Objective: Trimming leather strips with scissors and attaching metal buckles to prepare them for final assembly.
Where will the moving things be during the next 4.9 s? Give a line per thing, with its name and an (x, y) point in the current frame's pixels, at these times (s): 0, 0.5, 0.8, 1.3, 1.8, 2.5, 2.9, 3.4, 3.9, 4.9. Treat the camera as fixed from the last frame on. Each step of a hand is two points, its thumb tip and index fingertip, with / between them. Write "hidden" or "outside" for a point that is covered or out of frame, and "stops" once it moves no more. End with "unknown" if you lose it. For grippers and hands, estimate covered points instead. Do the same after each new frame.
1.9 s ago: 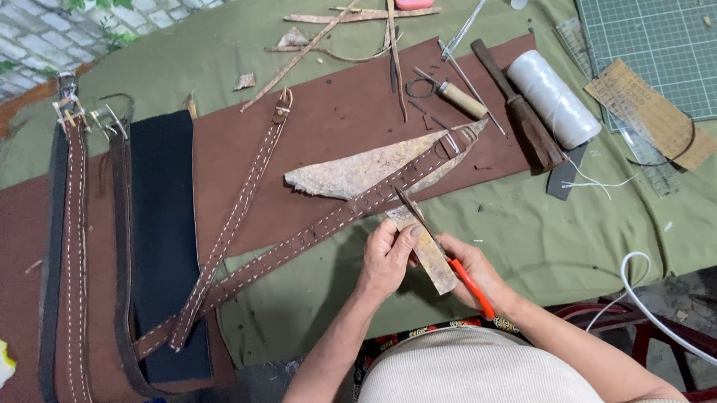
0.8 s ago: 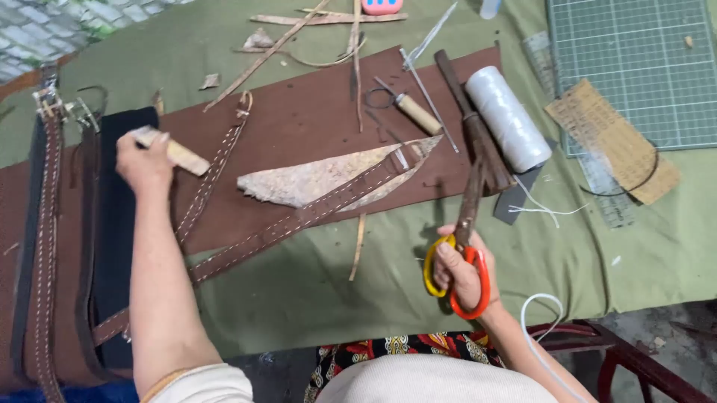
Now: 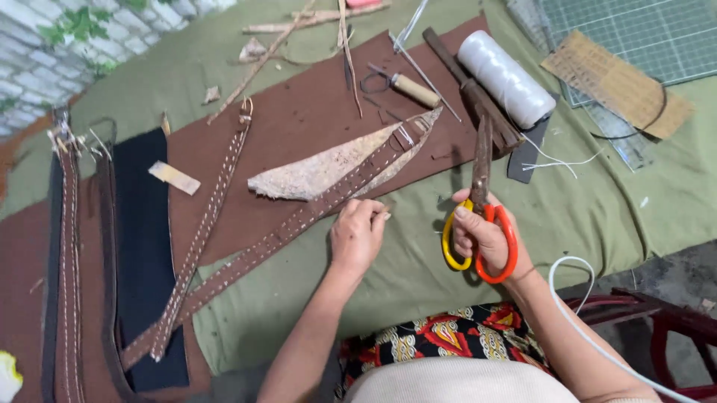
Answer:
scissors with red and yellow handles: (479, 196) (407, 119) (395, 112) (420, 92) (447, 77) (417, 115) (405, 133) (396, 142) (374, 164) (370, 166)
short thin tan leather strip: (384, 210) (369, 153) (368, 149) (380, 139) (384, 134) (344, 147) (340, 133) (301, 132) (279, 125) (277, 123)
left hand: (383, 218)/(380, 212) (379, 158)/(379, 154) (383, 161)/(380, 158) (390, 171)/(391, 166) (376, 167)/(381, 168) (363, 160)/(369, 161) (365, 160)/(373, 157) (334, 150)/(339, 145) (318, 150)/(313, 131) (321, 150)/(311, 129)
right hand: (456, 208)/(454, 195) (381, 155)/(383, 114) (373, 148)/(376, 115) (392, 124)/(400, 97) (413, 105)/(427, 75) (386, 143)/(400, 114) (377, 158)/(387, 132) (380, 165)/(381, 143) (364, 219)/(377, 158) (360, 214)/(373, 161)

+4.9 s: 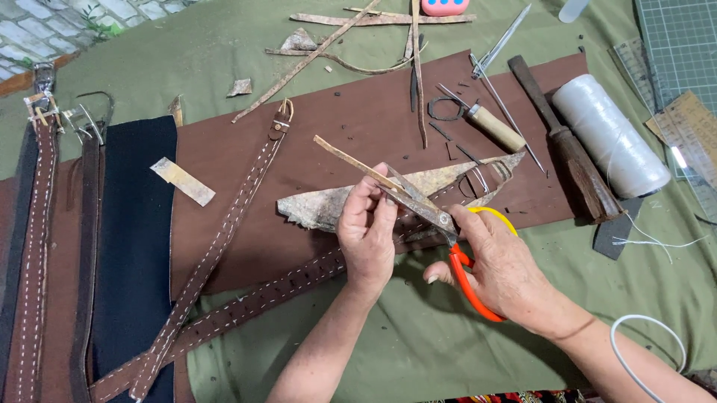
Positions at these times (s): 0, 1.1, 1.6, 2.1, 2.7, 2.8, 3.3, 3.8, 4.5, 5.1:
left hand: (392, 195)/(382, 167) (390, 195)/(381, 181) (391, 196)/(383, 181) (392, 193)/(384, 179) (395, 192)/(386, 179) (395, 192)/(392, 183) (394, 191)/(398, 191) stops
right hand: (425, 277)/(449, 215) (428, 267)/(445, 215) (432, 259)/(447, 215) (431, 255)/(447, 217) (440, 245)/(447, 220) (440, 245)/(448, 219) (428, 259)/(449, 212) (429, 261)/(447, 214) (429, 252)/(446, 219) (441, 240)/(444, 220)

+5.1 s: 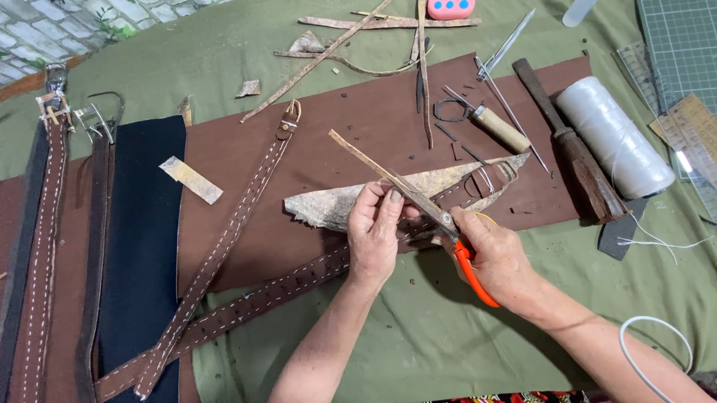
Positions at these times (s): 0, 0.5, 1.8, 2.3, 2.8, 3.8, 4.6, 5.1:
scissors with red and yellow handles: (445, 219) (445, 219) (446, 219) (450, 217) (445, 220) (446, 221) (490, 213) (492, 203)
short thin tan leather strip: (372, 163) (371, 164) (383, 169) (386, 167) (378, 171) (387, 176) (398, 181) (426, 196)
left hand: (396, 191)/(402, 192) (395, 191)/(400, 193) (405, 197)/(409, 199) (406, 195)/(411, 196) (395, 192)/(402, 195) (404, 199)/(408, 205) (416, 200)/(419, 206) (430, 208)/(436, 216)
right hand: (443, 240)/(447, 220) (429, 264)/(449, 214) (434, 245)/(446, 218) (437, 240)/(446, 217) (427, 267)/(450, 216) (431, 253)/(449, 217) (453, 228)/(469, 192) (458, 232)/(467, 198)

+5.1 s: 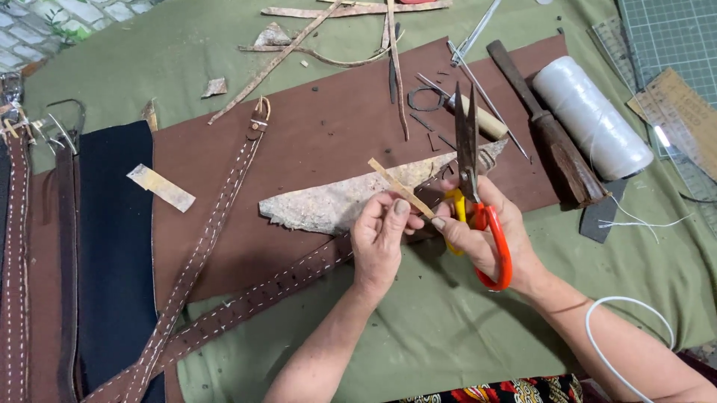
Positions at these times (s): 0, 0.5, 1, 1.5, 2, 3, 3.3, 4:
scissors with red and yellow handles: (469, 193) (451, 199) (399, 275) (404, 311) stops
short thin tan leather strip: (402, 189) (393, 201) (266, 207) (409, 211) (465, 175) (532, 128) (531, 129) (544, 123)
wide stitched brown belt with buckle: (285, 282) (285, 282) (285, 282) (285, 282) (285, 282) (306, 268) (308, 267) (314, 262)
left hand: (406, 201)/(414, 209) (383, 188)/(398, 195) (251, 201)/(264, 180) (410, 197)/(415, 195) (471, 160)/(471, 148) (473, 199)/(452, 157) (468, 197)/(452, 156) (471, 186)/(451, 152)
right hand: (436, 224)/(443, 189) (427, 237)/(427, 201) (429, 299)/(406, 262) (443, 266)/(447, 256) (456, 185)/(460, 175) (528, 121)/(526, 127) (528, 118)/(530, 123) (537, 117)/(534, 121)

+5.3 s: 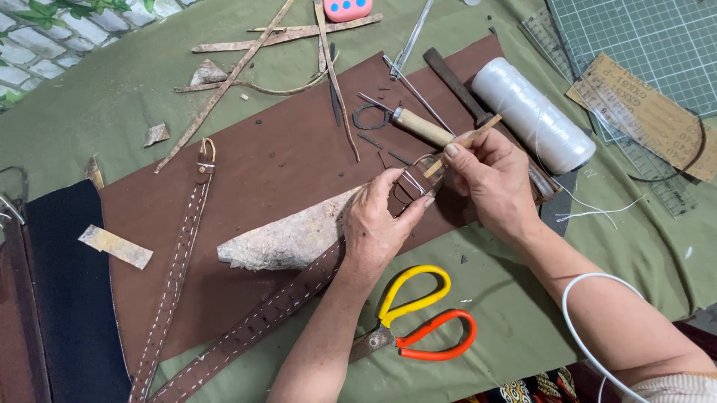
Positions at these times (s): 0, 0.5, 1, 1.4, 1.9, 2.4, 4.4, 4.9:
short thin tan leather strip: (463, 146) (457, 148) (455, 145) (455, 146) (448, 151) stops
wide stitched brown belt with buckle: (277, 307) (277, 307) (277, 306) (276, 308) (271, 309) (252, 323) (271, 314) (271, 310)
right hand: (446, 144)/(451, 148) (441, 146)/(447, 154) (441, 148)/(445, 158) (439, 150)/(444, 156) (421, 208)/(436, 209) outside outside unknown

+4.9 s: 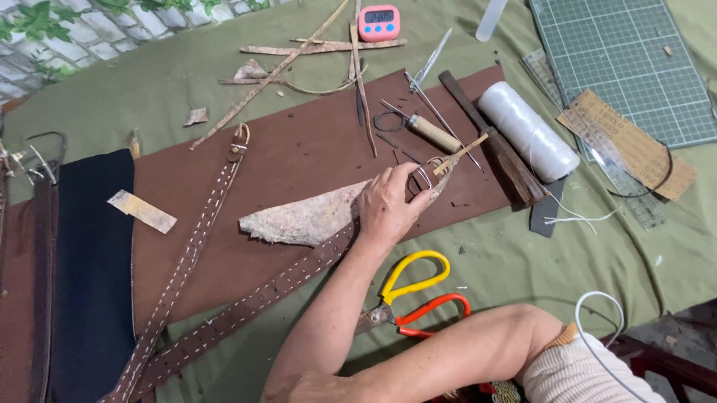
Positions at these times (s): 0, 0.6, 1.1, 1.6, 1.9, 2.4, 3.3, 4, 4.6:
short thin tan leather strip: (460, 153) (460, 153) (460, 153) (464, 149) (466, 151) (467, 153) (484, 149) (430, 162) (375, 145)
left hand: (430, 196)/(415, 168) (423, 192)/(416, 173) (415, 180)/(411, 164) (415, 173)/(414, 165) (430, 185)/(421, 170) (432, 186)/(426, 174) (439, 198)/(434, 161) (398, 161)/(397, 164) (380, 152)/(377, 142)

